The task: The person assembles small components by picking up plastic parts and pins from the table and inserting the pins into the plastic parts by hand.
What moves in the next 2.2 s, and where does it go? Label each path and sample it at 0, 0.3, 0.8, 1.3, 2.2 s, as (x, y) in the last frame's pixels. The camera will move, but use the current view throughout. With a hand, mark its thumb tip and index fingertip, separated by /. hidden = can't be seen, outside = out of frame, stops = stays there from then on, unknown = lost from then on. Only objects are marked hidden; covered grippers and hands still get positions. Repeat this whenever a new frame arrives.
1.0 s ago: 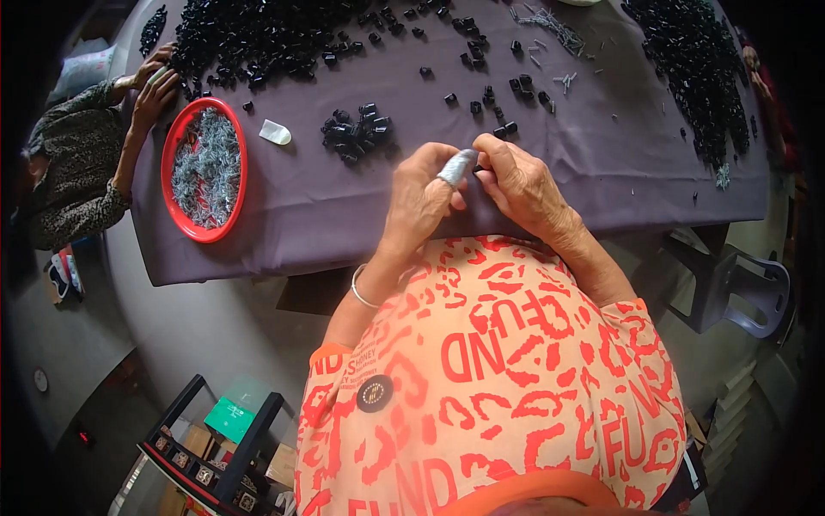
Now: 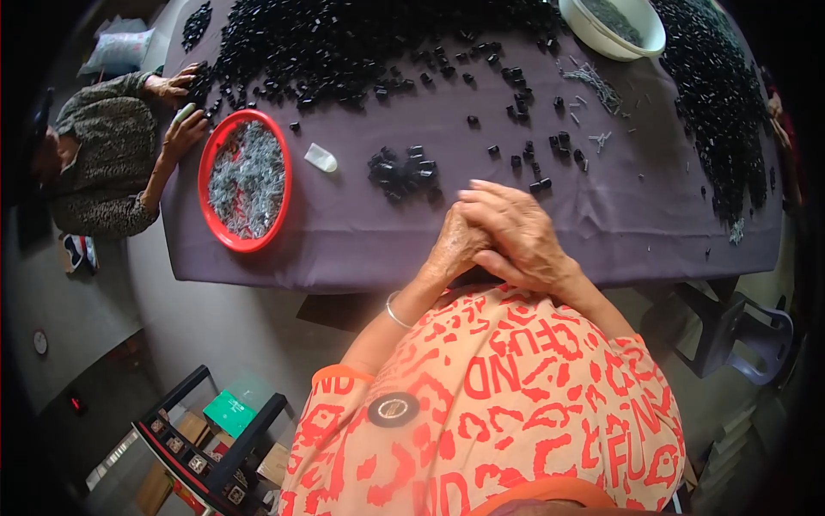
small black plastic part: (494, 151) (494, 151) (489, 154) (490, 179) hidden
left hand: (500, 233)/(501, 220) (495, 234)/(491, 211) (498, 219)/(502, 216) (449, 185)/(446, 169) (496, 212)/(501, 203)
right hand: (477, 251)/(469, 206) (462, 252)/(453, 202) (500, 159)/(496, 143) (489, 183)/(492, 176) (575, 162)/(581, 159)

